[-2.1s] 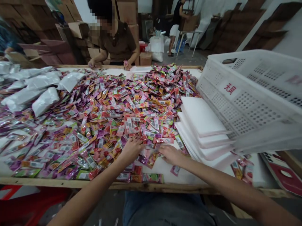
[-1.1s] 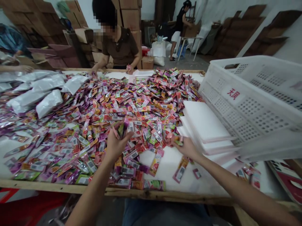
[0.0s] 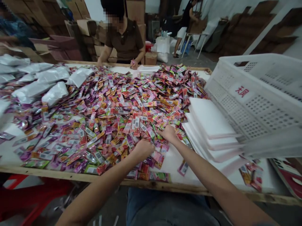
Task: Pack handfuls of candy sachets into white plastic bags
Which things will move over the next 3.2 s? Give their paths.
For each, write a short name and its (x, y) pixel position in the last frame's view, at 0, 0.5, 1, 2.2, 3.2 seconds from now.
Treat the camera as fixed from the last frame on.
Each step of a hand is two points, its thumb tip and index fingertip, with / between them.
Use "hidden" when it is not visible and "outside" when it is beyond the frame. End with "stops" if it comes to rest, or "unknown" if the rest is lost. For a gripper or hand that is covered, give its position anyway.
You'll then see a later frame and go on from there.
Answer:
handful of candy sachets: (162, 127) (173, 148) (167, 154) (182, 143) (154, 112)
left hand: (149, 150)/(151, 153) (138, 136)/(135, 137) (141, 152)/(142, 145) (138, 136)/(137, 135) (134, 133)/(131, 128)
right hand: (157, 132)/(163, 131) (176, 151)/(169, 148) (173, 162)/(163, 155) (179, 147)/(173, 142) (156, 116)/(154, 113)

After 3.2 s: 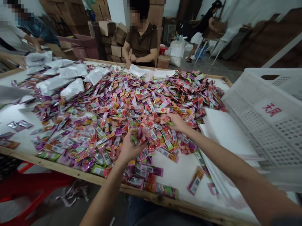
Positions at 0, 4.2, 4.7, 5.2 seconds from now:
white plastic bag: (228, 134) (169, 154) (165, 150) (162, 145)
handful of candy sachets: (167, 120) hidden (198, 179) (190, 165)
left hand: (146, 141)/(143, 135) (181, 177)/(181, 172) unknown

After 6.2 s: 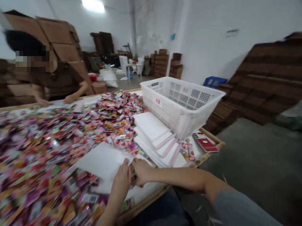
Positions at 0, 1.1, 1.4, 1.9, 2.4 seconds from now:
white plastic bag: (105, 163) (112, 154) (120, 155) (122, 158) (134, 155)
handful of candy sachets: (133, 174) (128, 172) (135, 181) (135, 174) (138, 176)
left hand: (128, 170)/(130, 167) (121, 182)/(120, 174) (126, 190)/(131, 183) (136, 188)/(137, 177) (141, 189)/(146, 183)
right hand: (132, 186)/(131, 169) (125, 173)/(125, 167) (130, 182)/(132, 172) (135, 172)/(135, 169) (137, 176)/(138, 172)

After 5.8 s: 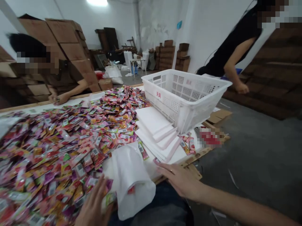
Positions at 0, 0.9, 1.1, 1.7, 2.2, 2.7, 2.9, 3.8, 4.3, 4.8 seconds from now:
white plastic bag: (133, 180) (132, 168) (132, 163) outside stops
handful of candy sachets: hidden hidden hidden hidden hidden hidden hidden hidden (134, 164) (137, 148)
left hand: (110, 202)/(113, 182) (121, 182)/(121, 183) (115, 195)/(128, 184) (43, 152)/(51, 149) (107, 149)/(99, 144) (61, 169)/(67, 160) (89, 177)/(94, 168) (84, 170)/(86, 170) (111, 168)/(111, 166) (95, 159)/(90, 164)
right hand: (173, 183)/(159, 175) (137, 170)/(143, 171) (134, 172)/(135, 172) (141, 178)/(142, 177) (116, 142)/(118, 132) (131, 142)/(129, 138) (119, 151)/(116, 146) unknown

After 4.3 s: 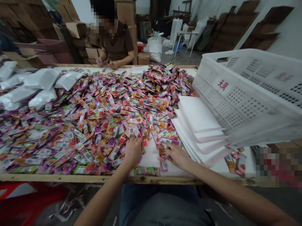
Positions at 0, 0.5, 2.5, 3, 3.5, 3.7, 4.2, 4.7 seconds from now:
handful of candy sachets: (163, 151) (169, 137) (160, 115) (162, 118) (162, 132) (155, 136) (171, 141) (158, 128)
left hand: (142, 145)/(142, 142) (131, 131)/(126, 133) (138, 121)/(132, 123) (135, 125)/(131, 127) (136, 136)/(134, 133) (135, 137)/(137, 136) (125, 127)/(128, 122) (147, 124)/(151, 122)
right hand: (168, 154)/(163, 152) (171, 142)/(170, 139) (154, 116)/(159, 115) (159, 121)/(160, 116) (158, 136)/(161, 133) (156, 142)/(157, 133) (167, 146)/(168, 137) (159, 133)/(161, 126)

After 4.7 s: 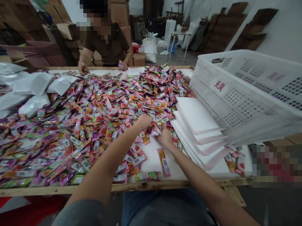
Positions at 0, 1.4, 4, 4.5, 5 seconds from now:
white plastic bag: (197, 115) (197, 115) (200, 113) (160, 134) (159, 131)
handful of candy sachets: (157, 131) (170, 123) (255, 184) hidden hidden
left hand: (146, 127)/(150, 125) (130, 133)/(133, 129) (201, 128)/(199, 125) (162, 154)/(163, 152) (168, 152)/(170, 155)
right hand: (159, 136)/(160, 128) (162, 128)/(164, 127) (234, 183)/(230, 179) unknown

